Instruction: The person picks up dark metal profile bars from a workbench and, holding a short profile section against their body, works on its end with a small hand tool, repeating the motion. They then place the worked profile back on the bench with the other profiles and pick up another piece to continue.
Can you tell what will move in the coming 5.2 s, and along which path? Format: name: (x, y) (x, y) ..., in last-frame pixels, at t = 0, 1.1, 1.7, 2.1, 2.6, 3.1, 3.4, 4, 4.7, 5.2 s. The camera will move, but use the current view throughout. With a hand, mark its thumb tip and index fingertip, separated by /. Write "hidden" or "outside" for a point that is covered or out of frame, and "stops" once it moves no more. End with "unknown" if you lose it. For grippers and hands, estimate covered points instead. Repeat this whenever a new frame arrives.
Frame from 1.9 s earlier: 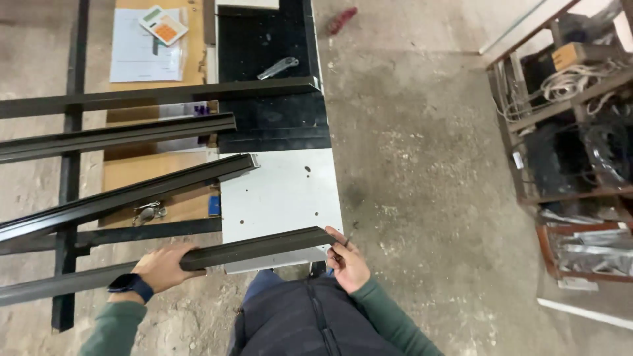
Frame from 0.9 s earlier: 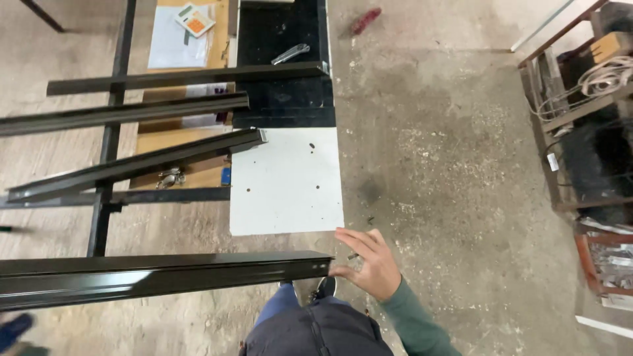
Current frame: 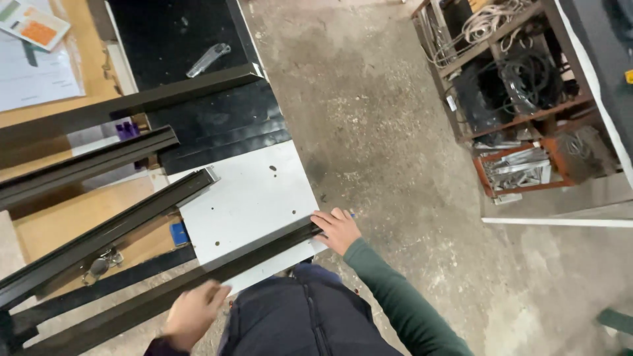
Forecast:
long dark metal profile bar: (183, 293) (332, 250) (333, 254) (336, 253) (333, 255) (333, 255) (331, 256) (331, 256) (323, 256) (189, 266)
small metal hand file: (351, 215) (359, 272) (358, 247) (360, 243) (363, 271) (355, 257) (356, 253) (356, 263) (350, 259) (331, 265)
left hand: (227, 291)/(223, 290) (330, 262)/(331, 241) (329, 266)/(326, 248) (329, 265)/(327, 247) (328, 267)/(327, 248) (329, 267)/(324, 249) (328, 268)/(325, 248) (328, 269)/(324, 249) (313, 272)/(316, 239) (298, 267)/(302, 248)
right hand: (319, 240)/(314, 219) (365, 272)/(364, 268) (358, 248)/(364, 244) (358, 246)/(380, 243) (371, 271)/(393, 274) (363, 260)/(385, 262) (364, 258)/(384, 258) (365, 264)/(384, 267) (358, 258)/(376, 257) (340, 264)/(361, 257)

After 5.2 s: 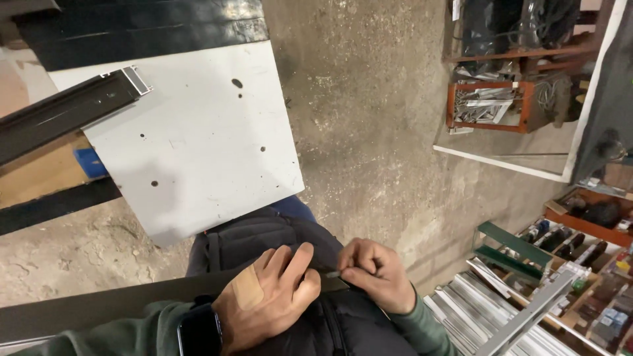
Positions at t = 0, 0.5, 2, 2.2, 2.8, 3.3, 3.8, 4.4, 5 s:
long dark metal profile bar: (129, 307) (120, 316) (96, 318) (94, 317) (97, 315) (103, 321) (254, 296) (281, 270) (270, 268)
small metal hand file: (334, 274) (347, 283) (356, 263) (354, 259) (395, 288) (359, 295) (357, 280) (356, 264) (356, 244)
left hand: (300, 295)/(308, 270) (294, 300)/(316, 284) (302, 319)/(312, 262) (302, 317)/(311, 257) (301, 315)/(310, 256) (302, 311)/(300, 268) (313, 283)/(307, 257) (343, 240)/(335, 255) (333, 239)/(327, 253)
right hand: (347, 275)/(375, 272) (355, 280)/(383, 274) (334, 272)/(364, 264) (326, 268)/(355, 261) (370, 296)/(395, 286) (360, 339)/(322, 274) (385, 287)/(360, 258) (361, 272)/(373, 269) (358, 262)/(368, 258)

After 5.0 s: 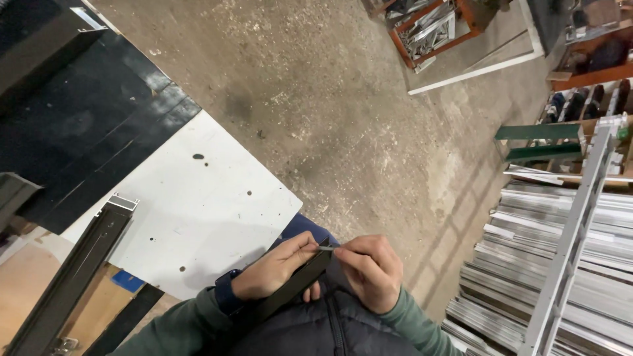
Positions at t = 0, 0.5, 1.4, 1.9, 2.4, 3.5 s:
long dark metal profile bar: (272, 302) (272, 304) (215, 340) outside (139, 321) outside
small metal hand file: (328, 248) (345, 244) (316, 251) hidden hidden (288, 217)
left hand: (316, 250)/(318, 264) (317, 248)/(317, 263) (271, 252)/(286, 269) (212, 278)/(186, 273) (261, 264)/(235, 252) outside/(130, 332)
right hand: (340, 261)/(340, 256) (333, 254)/(339, 238) (299, 269)/(295, 254) unknown

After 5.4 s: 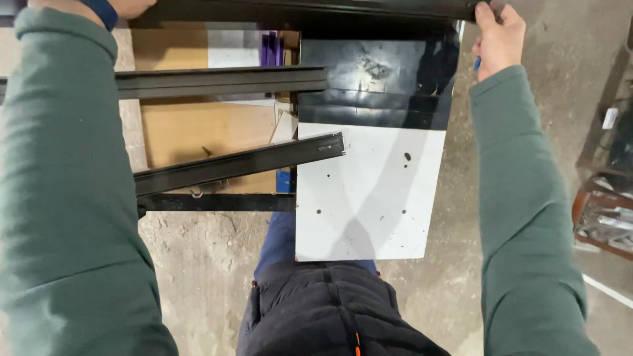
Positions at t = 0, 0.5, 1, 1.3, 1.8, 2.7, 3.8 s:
long dark metal profile bar: (237, 12) (203, 14) (207, 11) stops
short dark metal profile bar: (193, 175) (193, 175) (149, 179) (198, 247) (215, 251) (246, 319) (223, 303)
small metal hand file: (478, 63) (428, 58) (339, 166) (378, 256) (410, 302) (421, 326) (398, 325)
right hand: (483, 5)/(481, 10) (410, 50)/(417, 48) (334, 174)/(329, 166) (373, 257)/(368, 251) (402, 300)/(406, 291) (427, 331)/(424, 327) (409, 330)/(407, 325)

